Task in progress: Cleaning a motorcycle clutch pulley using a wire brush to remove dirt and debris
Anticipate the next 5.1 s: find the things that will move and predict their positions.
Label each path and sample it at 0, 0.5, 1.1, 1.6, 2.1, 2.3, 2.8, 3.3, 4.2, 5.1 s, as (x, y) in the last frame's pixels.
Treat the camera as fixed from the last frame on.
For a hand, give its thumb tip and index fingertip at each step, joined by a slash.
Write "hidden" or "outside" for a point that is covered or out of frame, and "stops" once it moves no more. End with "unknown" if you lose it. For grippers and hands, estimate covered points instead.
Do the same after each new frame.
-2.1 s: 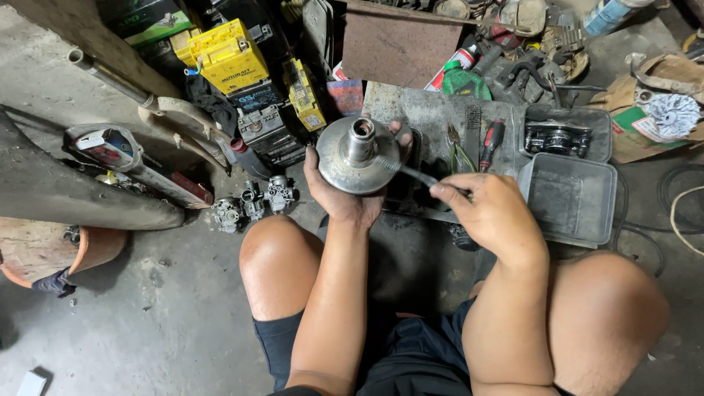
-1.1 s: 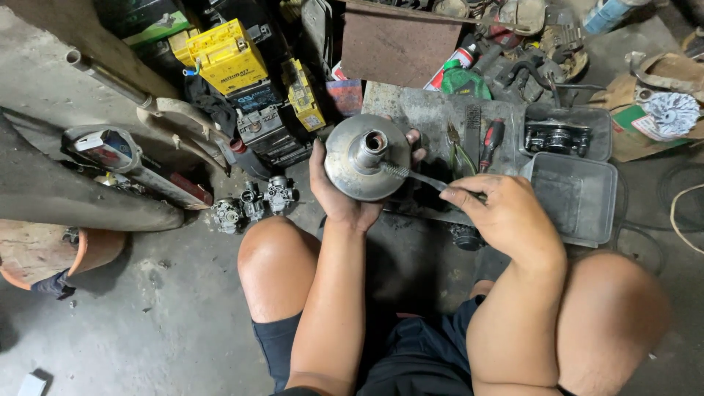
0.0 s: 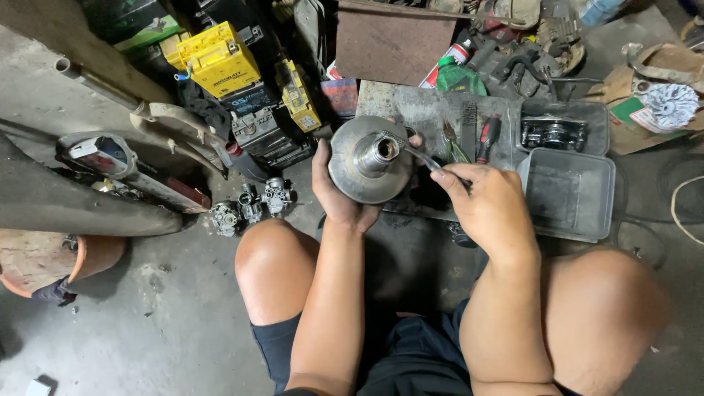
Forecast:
steel clutch pulley with shaft: (370, 160) (363, 158) (355, 155) (356, 157) (397, 171) (407, 181) (400, 179) (407, 162) (375, 156) (351, 155)
green-handled wire brush: (428, 161) (439, 164) (419, 178) (408, 192) (453, 142) (439, 153) (427, 157) (471, 127) (448, 133) hidden
left hand: (314, 137)/(359, 125) (306, 135)/(362, 121) (302, 136)/(363, 113) (303, 140)/(359, 118) (359, 133)/(403, 143) (376, 134)/(418, 157) (359, 132)/(411, 143) (361, 134)/(422, 176) (348, 141)/(376, 127) (289, 138)/(336, 124)
right hand: (440, 172)/(439, 177) (453, 177)/(451, 180) (438, 186)/(435, 186) (427, 201)/(422, 200) (434, 174)/(452, 155) (436, 178)/(446, 160) (425, 180)/(434, 157) (439, 160)/(456, 158) (463, 141)/(445, 165) (428, 195)/(433, 196)

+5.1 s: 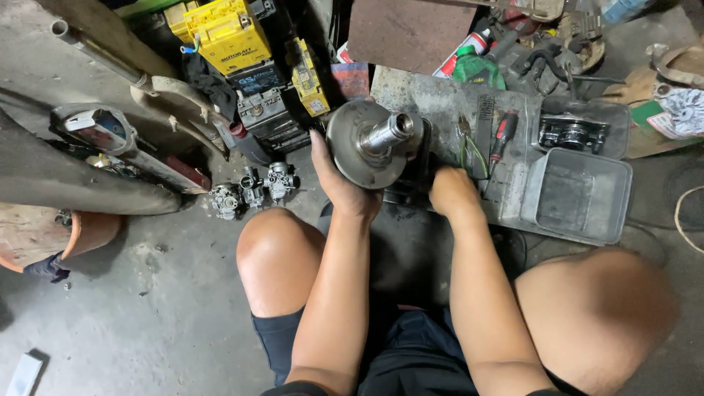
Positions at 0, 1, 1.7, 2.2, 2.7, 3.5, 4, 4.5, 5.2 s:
steel clutch pulley with shaft: (368, 143) (355, 135) (346, 144) (358, 145) stops
green-handled wire brush: hidden (412, 177) (409, 180) (427, 162) (434, 160) (445, 158) (440, 168) (405, 188) (439, 164)
left hand: (304, 122)/(354, 109) (317, 145)/(348, 116) (296, 151)/(325, 108) (298, 145)/(345, 104) (299, 142)/(350, 100) (296, 138)/(360, 99) (299, 136)/(368, 96) (298, 146)/(354, 111) (298, 134)/(362, 103)
right hand: (439, 187)/(443, 188) (436, 187)/(427, 192) (434, 189)/(427, 188) (451, 171)/(443, 171) (457, 171)/(451, 168) (468, 171)/(462, 166) (461, 179)/(455, 174) (429, 195)/(421, 189) (462, 178)/(456, 174)

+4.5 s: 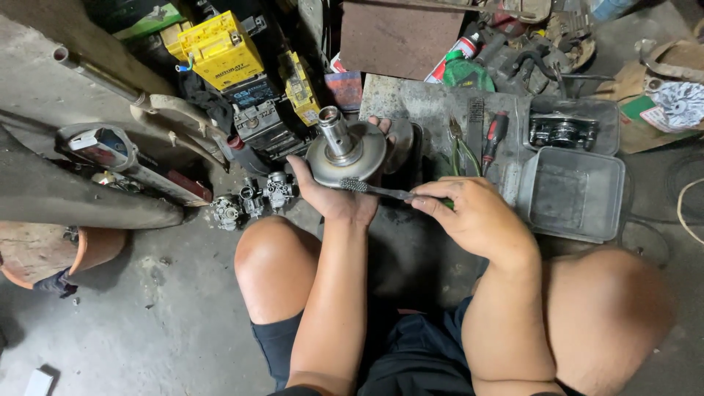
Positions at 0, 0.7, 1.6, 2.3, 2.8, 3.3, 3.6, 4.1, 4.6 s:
steel clutch pulley with shaft: (347, 152) (346, 154) (371, 159) (379, 162) (353, 153) (352, 152) (355, 152) (343, 149) (348, 148)
green-handled wire brush: (394, 194) (426, 169) (431, 167) (430, 164) (455, 152) (451, 157) (449, 159) (445, 164) (400, 177)
left hand: (287, 157)/(340, 121) (285, 145)/(347, 113) (310, 136)/(381, 114) (328, 129)/(386, 121) (295, 132)/(346, 121) (293, 133)/(343, 123) (295, 133)/(347, 122) (285, 141)/(333, 126) (290, 142)/(336, 126)
right hand: (417, 200)/(409, 194) (448, 182)/(443, 178) (451, 182)/(443, 181) (445, 173)/(441, 171) (480, 173)/(481, 173) (428, 191)/(429, 181) (430, 191)/(432, 182) (469, 172)/(473, 188) (424, 184)/(431, 198)

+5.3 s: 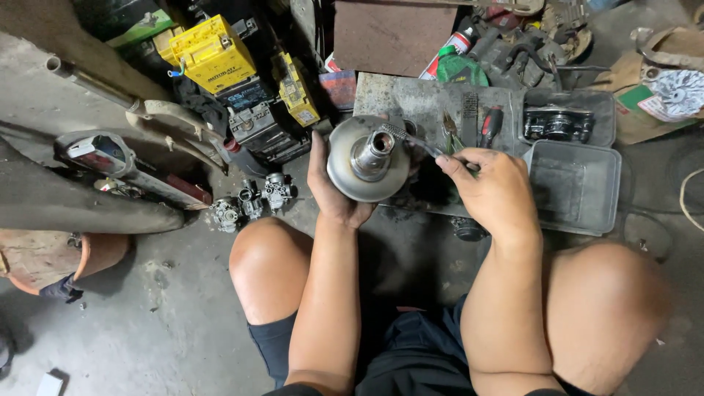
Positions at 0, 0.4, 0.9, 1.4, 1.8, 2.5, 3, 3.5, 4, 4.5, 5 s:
steel clutch pulley with shaft: (367, 158) (367, 158) (380, 167) (383, 170) (385, 168) (370, 160) (359, 155) (348, 152) (349, 157) stops
green-handled wire brush: (429, 148) (428, 160) (421, 146) (419, 145) (418, 147) (415, 152) (413, 160) (420, 162) (428, 161) (429, 147) (425, 173)
left hand: (308, 127)/(362, 123) (311, 126)/(373, 118) (331, 130)/(396, 126) (330, 130)/(397, 132) (337, 122)/(400, 130) (311, 127)/(372, 119) (301, 127)/(366, 108) (287, 136)/(350, 108) (288, 135)/(356, 114) (298, 135)/(368, 123) (301, 129)/(360, 117)
right hand: (446, 156)/(448, 169) (448, 169)/(453, 177) (435, 158)/(442, 169) (435, 157)/(440, 170) (434, 162)/(436, 170) (430, 166)/(432, 176) (428, 172)/(430, 180) (441, 172)/(442, 180) (446, 171)/(445, 177) (446, 157)/(449, 164) (447, 181)/(445, 186)

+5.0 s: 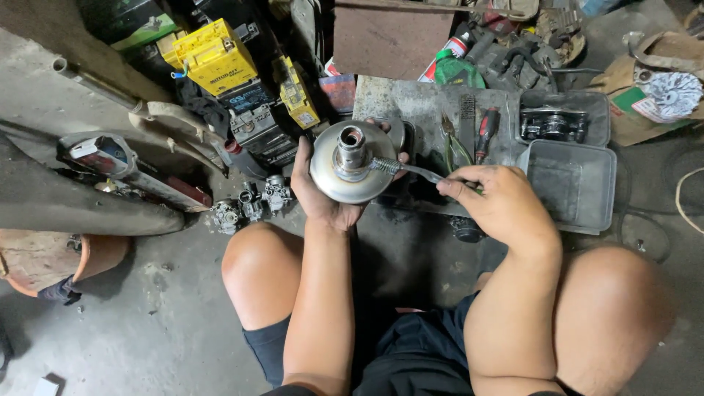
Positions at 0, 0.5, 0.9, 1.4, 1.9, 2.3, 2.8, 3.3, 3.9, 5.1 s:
steel clutch pulley with shaft: (353, 161) (357, 163) (371, 169) (375, 168) (381, 174) (379, 172) (372, 168) (348, 161) (345, 160) (335, 159)
green-handled wire brush: (425, 174) (436, 152) (431, 159) (428, 155) (423, 153) (423, 152) (417, 154) (413, 174) (401, 181) (394, 178)
left hand: (301, 130)/(360, 118) (300, 135)/(373, 123) (318, 133)/(389, 129) (326, 133)/(381, 131) (338, 135)/(394, 140) (333, 134)/(391, 138) (323, 131)/(378, 136) (285, 142)/(338, 125) (292, 143)/(340, 127) (286, 152)/(327, 136)
right hand: (446, 182)/(445, 187) (454, 164)/(456, 169) (447, 170)/(447, 179) (449, 167)/(449, 181) (441, 164)/(444, 175) (440, 167)/(439, 178) (434, 167)/(433, 179) (435, 183)/(435, 198) (424, 180)/(425, 203) (417, 184)/(411, 188)

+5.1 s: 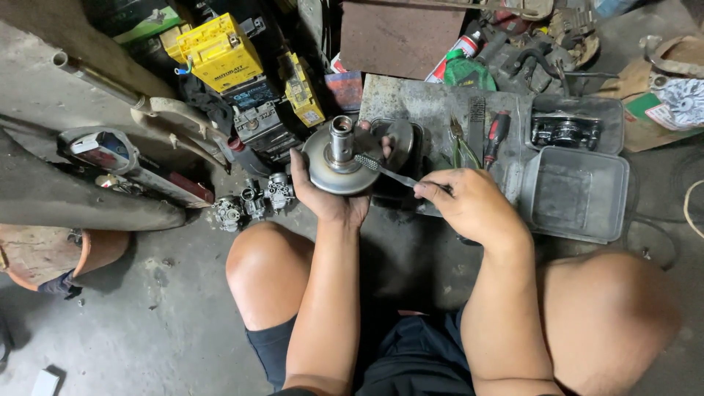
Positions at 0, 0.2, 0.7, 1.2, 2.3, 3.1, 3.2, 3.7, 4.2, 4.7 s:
steel clutch pulley with shaft: (342, 157) (343, 158) (340, 156) (342, 158) (360, 163) (360, 162) (359, 162) (361, 163) (374, 171) (383, 176)
green-handled wire brush: (401, 178) (403, 179) (406, 172) (409, 177) (428, 178) (429, 178) (429, 174) (437, 152) (427, 162) (418, 171)
left hand: (292, 149)/(335, 134) (289, 149)/(333, 132) (285, 151)/(333, 127) (284, 151)/(332, 126) (298, 135)/(366, 122) (297, 134)/(368, 121) (297, 134)/(366, 119) (299, 136)/(363, 124) (318, 135)/(391, 127) (336, 137)/(400, 136)
right hand: (424, 185)/(418, 188) (426, 187)/(419, 197) (431, 180)/(424, 200) (432, 184)/(429, 207) (452, 186)/(447, 202) (455, 185)/(450, 203) (455, 183)/(450, 200) (461, 166)/(453, 178) (448, 170)/(443, 184) (439, 177)/(434, 189)

